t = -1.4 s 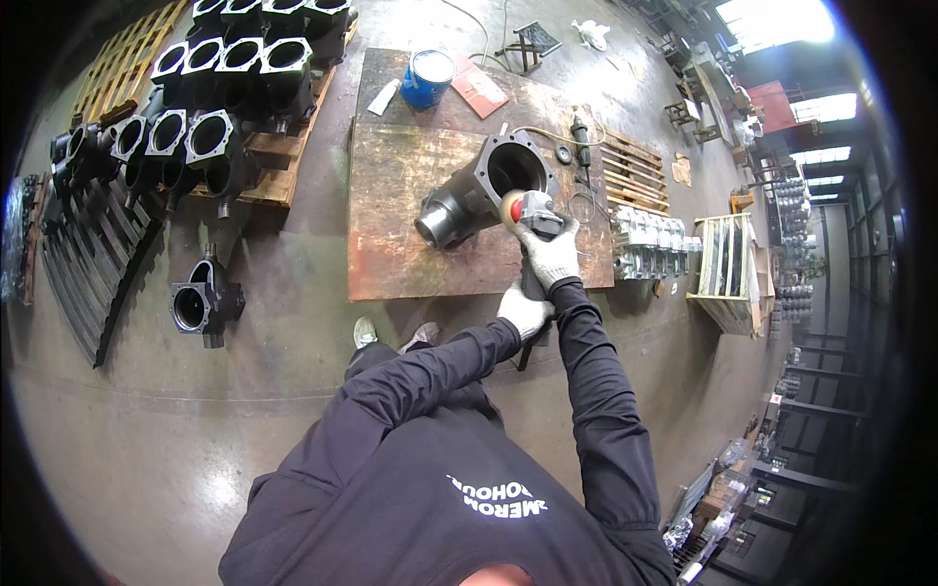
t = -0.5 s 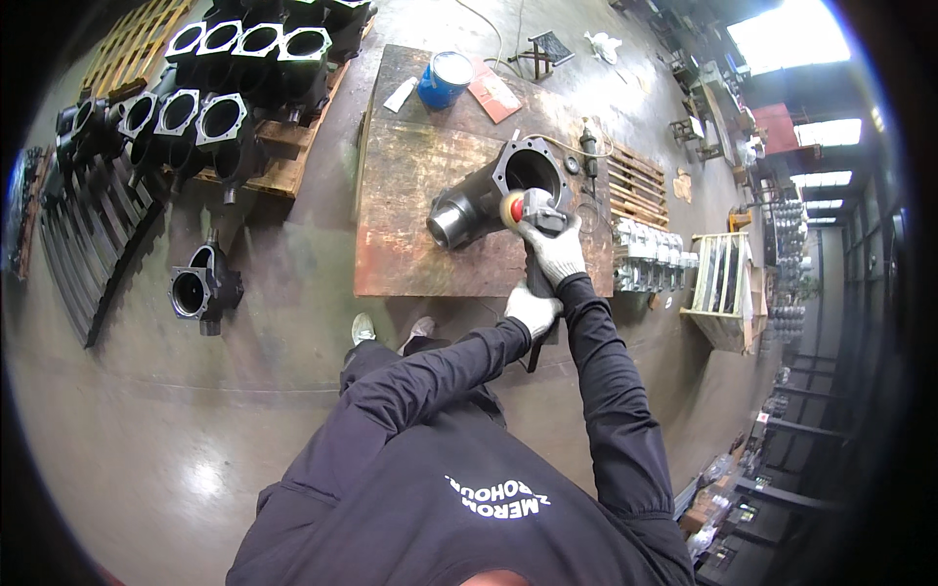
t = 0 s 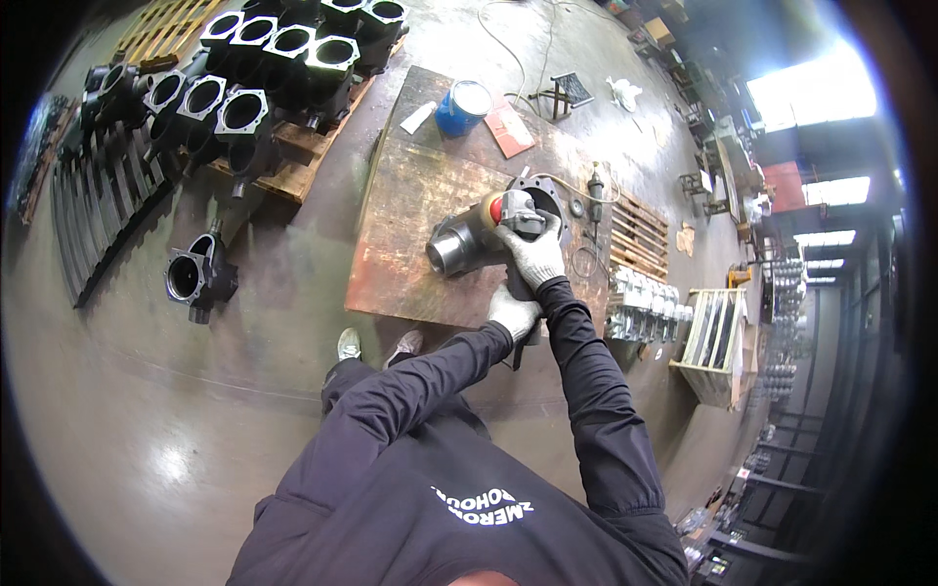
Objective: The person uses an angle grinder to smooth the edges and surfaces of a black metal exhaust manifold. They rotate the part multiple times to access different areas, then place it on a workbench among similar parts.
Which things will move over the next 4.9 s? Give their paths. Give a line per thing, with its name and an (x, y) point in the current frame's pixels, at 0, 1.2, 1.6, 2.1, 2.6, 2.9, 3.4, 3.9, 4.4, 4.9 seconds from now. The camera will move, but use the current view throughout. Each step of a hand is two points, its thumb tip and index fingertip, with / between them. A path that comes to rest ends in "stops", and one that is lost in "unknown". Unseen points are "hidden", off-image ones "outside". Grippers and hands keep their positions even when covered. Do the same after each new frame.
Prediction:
angle grinder with red wire cup brush: (523, 234) (549, 203) (537, 205) (547, 193) (561, 205) (549, 201) (576, 226) (578, 255) (575, 276) (574, 265)
left hand: (546, 301)/(529, 280) (571, 259)/(553, 243) (568, 254)/(552, 242) (569, 248)/(556, 233) (573, 259)/(569, 244) (567, 258)/(557, 244) (578, 282)/(574, 275) (577, 313)/(568, 309) (577, 341)/(556, 323) (585, 325)/(570, 309)
right hand: (498, 231)/(538, 213) (532, 198)/(560, 180) (520, 207)/(550, 180) (528, 189)/(555, 171) (545, 198)/(574, 187) (533, 195)/(564, 180) (561, 217)/(592, 208) (565, 249)/(593, 243) (564, 271)/(592, 263) (562, 260)/(587, 248)

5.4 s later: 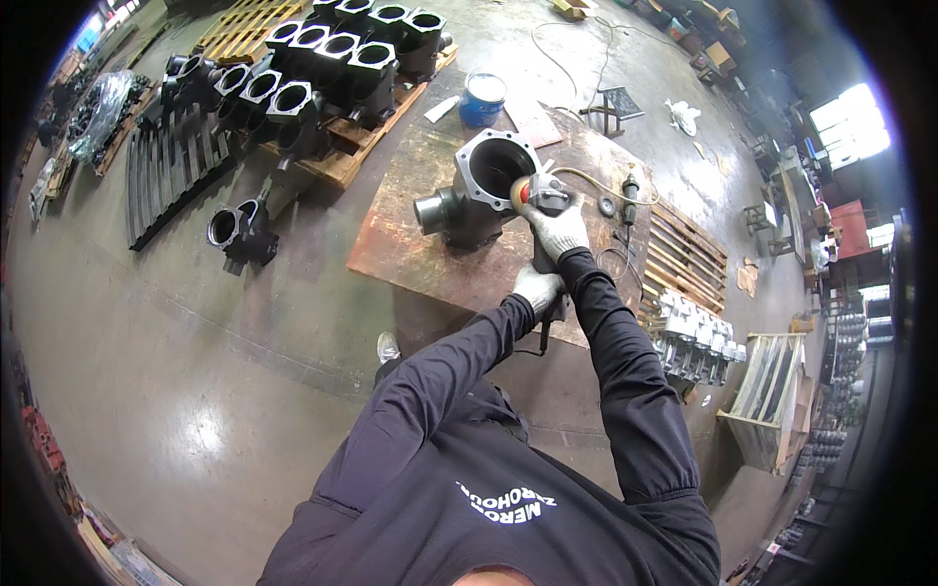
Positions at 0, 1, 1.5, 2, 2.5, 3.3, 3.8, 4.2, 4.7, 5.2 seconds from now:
angle grinder with red wire cup brush: (548, 214) (568, 213) (548, 214) (559, 204) (546, 209) (584, 193) (571, 216) (540, 202) (503, 184) (493, 191)
left hand: (567, 281)/(562, 273) (585, 281)/(579, 269) (583, 265)/(569, 256) (597, 258)/(581, 246) (591, 252)/(574, 245) (605, 253)/(599, 245) (596, 276)/(587, 265) (568, 264)/(555, 254) (526, 237)/(526, 235) (515, 231)/(516, 231)
right hand: (521, 209)/(562, 193) (540, 207)/(577, 193) (528, 220)/(557, 189) (534, 210)/(562, 176) (528, 218)/(552, 180) (561, 192)/(593, 171) (553, 216)/(580, 195) (517, 199)/(554, 178) (479, 185)/(522, 165) (486, 204)/(520, 167)

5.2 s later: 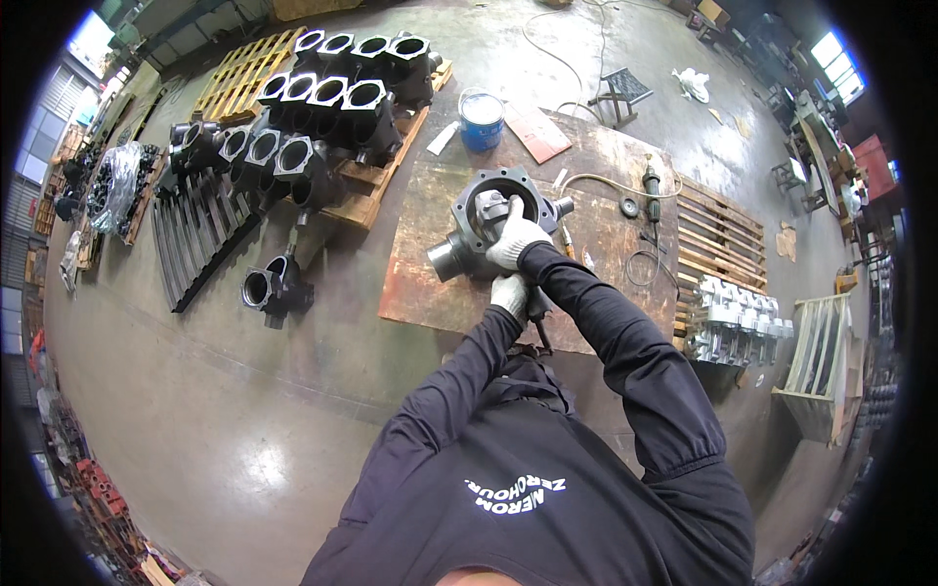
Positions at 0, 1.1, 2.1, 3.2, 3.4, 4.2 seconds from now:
angle grinder with red wire cup brush: (500, 230) (504, 218) (509, 218) (520, 219) stops
left hand: (529, 266)/(531, 264) (535, 257)/(537, 254) (548, 262)/(544, 255) (558, 260)/(550, 256) (554, 254)/(550, 252) (563, 262)/(555, 254)
right hand: (492, 249)/(523, 200) (493, 246)/(527, 194) (498, 238)/(529, 189) (508, 242)/(538, 190) (505, 237)/(533, 186) (513, 241)/(543, 188)

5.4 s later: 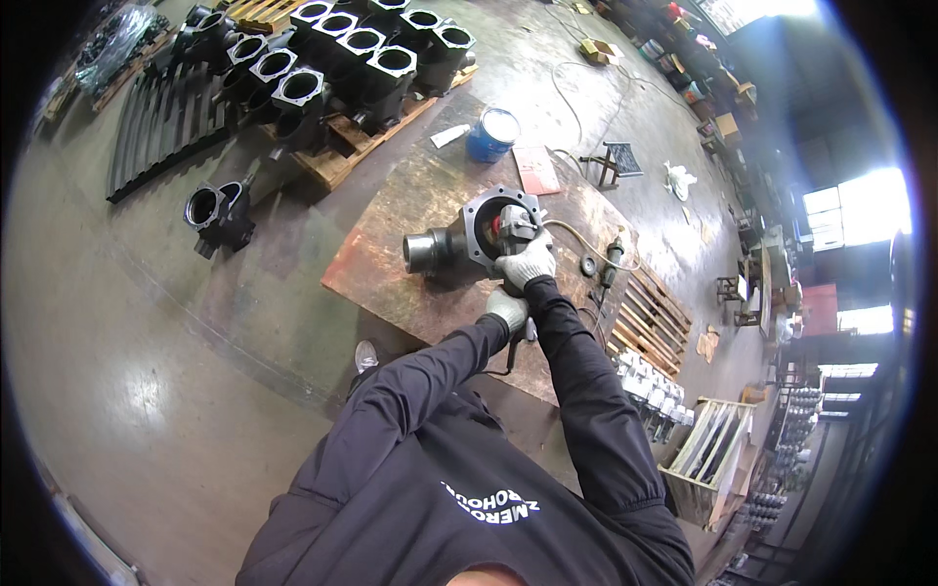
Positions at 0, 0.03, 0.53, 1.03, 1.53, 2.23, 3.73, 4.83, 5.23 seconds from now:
angle grinder with red wire cup brush: (516, 242) (516, 242) (526, 242) (515, 242) (525, 257) (528, 251) (530, 258) (518, 249) (520, 251)
left hand: (535, 298)/(526, 290) (535, 298)/(525, 291) (549, 302)/(538, 287) (535, 304)/(528, 292) (531, 318)/(524, 308) (528, 312)/(523, 301) (539, 320)/(528, 306) (546, 283)/(541, 282) (552, 301)/(536, 293)
right hand: (499, 263)/(545, 229) (499, 264)/(545, 230) (509, 265)/(556, 230) (499, 261)/(545, 230) (500, 277)/(532, 263) (505, 270)/(527, 266) (504, 280)/(540, 271) (512, 283)/(524, 264) (512, 288)/(534, 262)

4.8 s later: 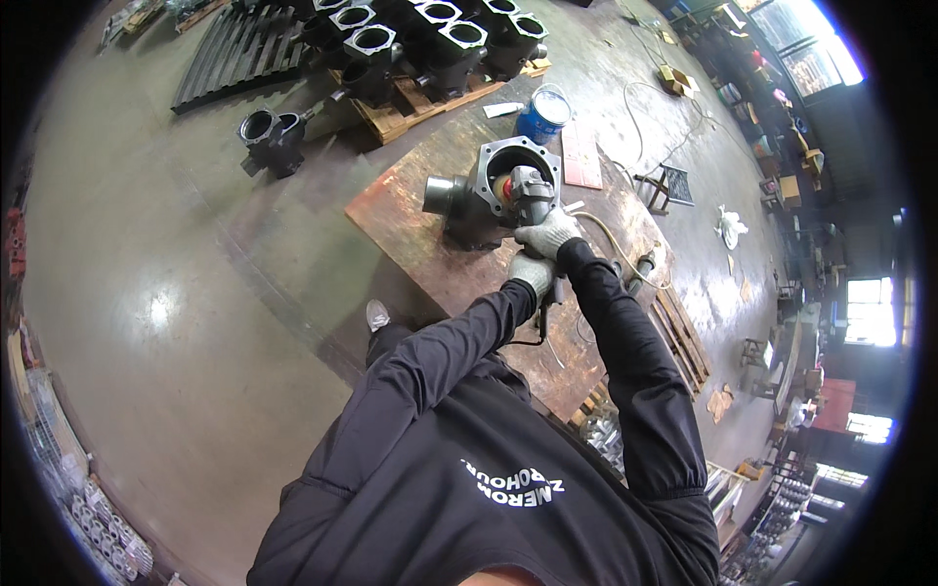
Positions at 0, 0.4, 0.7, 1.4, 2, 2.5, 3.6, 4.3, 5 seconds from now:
angle grinder with red wire cup brush: (533, 207) (535, 210) (520, 199) (504, 199) (501, 193) (510, 185) (513, 185) (516, 184) (524, 182)
left hand: (556, 250)/(552, 250) (558, 271)/(544, 260) (555, 236)/(554, 237) (522, 229)/(526, 222) (529, 230)/(523, 223) (540, 227)/(532, 220) (537, 229)/(535, 221) (545, 229)/(538, 222) (551, 234)/(541, 225)
right hand: (517, 235)/(537, 226) (516, 239)/(548, 225) (512, 236)/(534, 224) (510, 239)/(525, 208) (507, 234)/(524, 207) (507, 222)/(530, 195) (510, 221)/(533, 199) (509, 220)/(535, 196) (512, 214)/(538, 193)

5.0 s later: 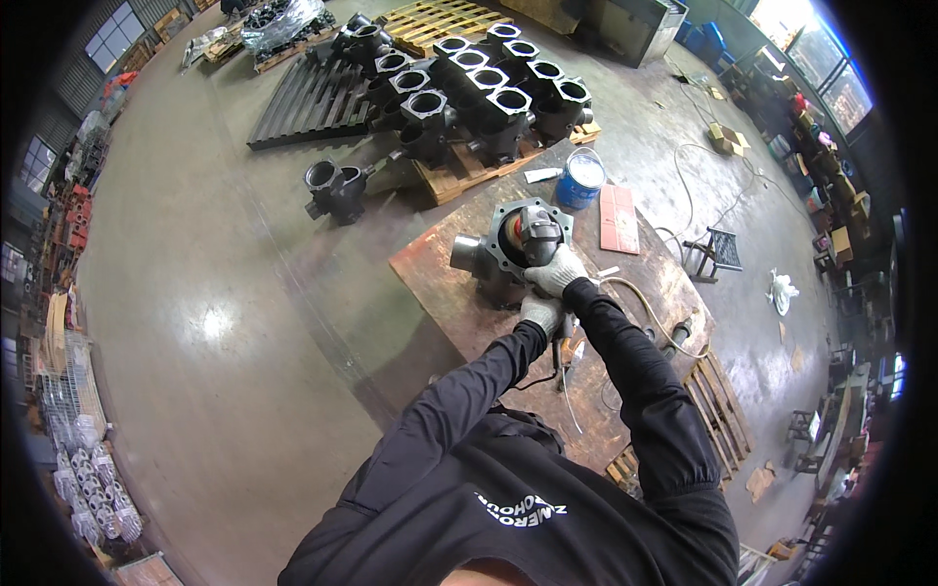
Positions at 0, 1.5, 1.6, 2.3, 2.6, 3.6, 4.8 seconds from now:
angle grinder with red wire cup brush: (541, 242) (540, 244) (543, 243) (544, 243) (551, 242) (545, 249) (543, 277)
left hand: (566, 294)/(559, 285) (560, 292)/(560, 281) (562, 294)/(562, 284) (568, 289)/(564, 282) (564, 282)/(570, 274) (581, 290)/(582, 295) (536, 332)/(537, 336)
right hand: (525, 272)/(555, 253) (522, 275)/(559, 255) (524, 273)/(560, 252) (528, 272)/(554, 257) (532, 271)/(565, 253) (535, 278)/(552, 265) (518, 291)/(547, 300)

